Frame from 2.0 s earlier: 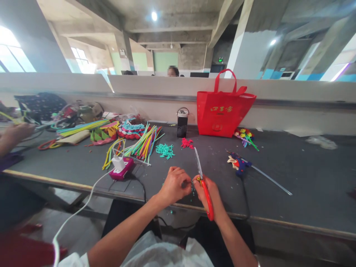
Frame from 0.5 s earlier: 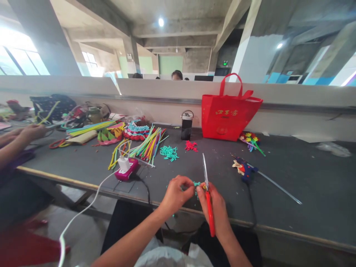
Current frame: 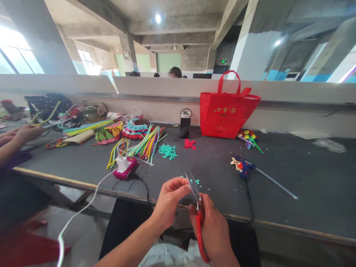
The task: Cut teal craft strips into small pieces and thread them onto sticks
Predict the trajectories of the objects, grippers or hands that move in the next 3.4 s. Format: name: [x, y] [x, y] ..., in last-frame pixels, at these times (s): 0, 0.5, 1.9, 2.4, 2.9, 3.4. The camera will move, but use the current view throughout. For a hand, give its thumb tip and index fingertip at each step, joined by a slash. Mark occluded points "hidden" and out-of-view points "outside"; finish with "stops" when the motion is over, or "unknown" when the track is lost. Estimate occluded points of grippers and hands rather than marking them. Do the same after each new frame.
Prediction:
scissors with red and yellow handles: [199, 210] [200, 211] [215, 203] [206, 209] [196, 216] [195, 217]
left hand: [192, 187]/[190, 189] [195, 190]/[193, 192] [196, 201]/[197, 206] [192, 190]/[189, 193] [191, 192]/[188, 194] [190, 195]/[188, 199]
right hand: [194, 207]/[197, 200] [195, 205]/[198, 208] [202, 197]/[200, 202] [196, 205]/[197, 202] [190, 210]/[193, 204] [190, 212]/[190, 208]

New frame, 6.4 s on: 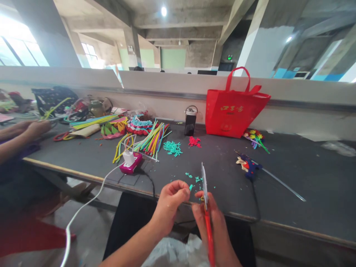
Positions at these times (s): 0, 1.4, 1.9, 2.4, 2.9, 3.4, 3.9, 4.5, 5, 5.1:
scissors with red and yellow handles: [206, 208] [198, 214] [204, 211] [221, 200] [223, 200] [230, 195] [221, 188] [212, 180] [214, 180] [215, 182]
small teal pipe cleaner piece: [191, 188] [195, 188] [200, 193] [200, 196] hidden hidden hidden hidden [198, 179] [194, 176]
left hand: [190, 192]/[188, 195] [196, 191]/[193, 195] [200, 197]/[197, 199] [198, 200]/[198, 203] [190, 180]/[191, 183] [187, 184]/[189, 185] [188, 179]/[190, 180] [188, 180]/[192, 179] [196, 181]/[197, 182] [194, 177]/[194, 177]
right hand: [195, 204]/[196, 198] [191, 206]/[189, 198] [195, 202]/[190, 202] [207, 196]/[202, 193] [209, 196]/[206, 196] [217, 189]/[215, 190] unknown

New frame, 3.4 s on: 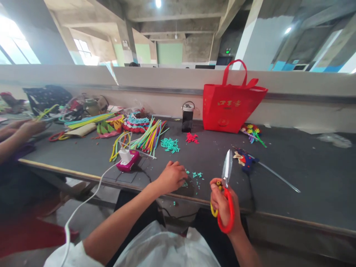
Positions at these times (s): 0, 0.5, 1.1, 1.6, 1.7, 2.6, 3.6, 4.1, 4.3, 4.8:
scissors with red and yellow handles: [225, 189] [217, 182] [208, 175] [210, 175] [211, 177] [199, 198] [209, 195] [210, 188] stops
small teal pipe cleaner piece: hidden hidden hidden [194, 174] [190, 171] [190, 173] [191, 175] [196, 188] [198, 188] [199, 184]
left hand: [184, 180]/[186, 181] [184, 175]/[187, 176] [185, 176]/[189, 175] [192, 176]/[193, 177] [190, 173]/[191, 173] [191, 178]/[189, 178] [193, 180]/[192, 180] [196, 189]/[195, 193] [195, 189]/[194, 195] [196, 188]/[197, 191]

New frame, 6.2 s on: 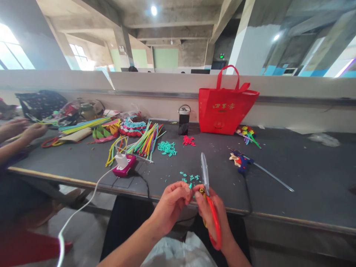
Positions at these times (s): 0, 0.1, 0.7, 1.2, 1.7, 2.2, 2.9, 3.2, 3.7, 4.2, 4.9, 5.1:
scissors with red and yellow handles: [207, 197] [211, 193] [209, 192] [203, 202] [194, 210] [195, 212] [201, 215] [197, 212] [199, 188] [213, 174] [230, 175] [231, 173]
small teal pipe cleaner piece: [191, 186] [192, 189] [195, 190] [187, 181] hidden hidden [189, 183] [186, 175] [183, 164] [177, 153] hidden hidden
left hand: [190, 191]/[189, 197] [191, 193]/[189, 198] [196, 194]/[193, 196] [188, 188]/[185, 193] [189, 186]/[187, 192] [190, 186]/[186, 195] [189, 188]/[186, 197] [190, 188]/[187, 196] [183, 170]/[183, 172] [178, 156]/[177, 157] [170, 149]/[171, 148] [174, 162]/[174, 163]
right hand: [196, 193]/[194, 195] [198, 190]/[195, 190] [198, 188]/[196, 194] [193, 197]/[193, 199] [187, 209]/[187, 202] [187, 209]/[187, 203] [190, 210]/[189, 208] [191, 209]/[190, 209] [193, 188]/[196, 186] [210, 176]/[214, 178] [236, 181]/[232, 173] [236, 177]/[236, 172]

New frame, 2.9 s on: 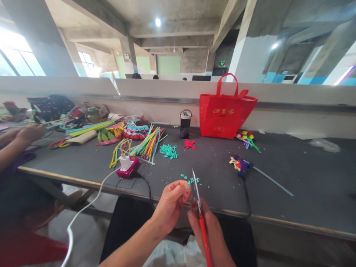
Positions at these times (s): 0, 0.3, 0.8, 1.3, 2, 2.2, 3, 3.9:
scissors with red and yellow handles: [200, 214] [197, 212] [200, 191] [214, 179] [232, 181] stops
small teal pipe cleaner piece: [189, 183] [187, 176] [184, 165] [178, 155] hidden hidden hidden hidden
bunch of teal trimmings: [192, 181] [192, 181] [192, 181] [192, 181] [192, 181] [192, 181] [173, 192] [174, 215]
left hand: [189, 188]/[186, 196] [190, 188]/[188, 195] [184, 171]/[184, 173] [179, 158]/[178, 159] [171, 151]/[173, 151] [175, 164]/[175, 164] [173, 208]/[181, 211] [168, 209]/[172, 208]
right hand: [190, 210]/[190, 209] [191, 210]/[191, 210] [194, 189]/[197, 187] [211, 178]/[214, 180] [236, 184]/[232, 176] [236, 180]/[236, 175] [170, 171]/[165, 177] [171, 179]/[167, 186]

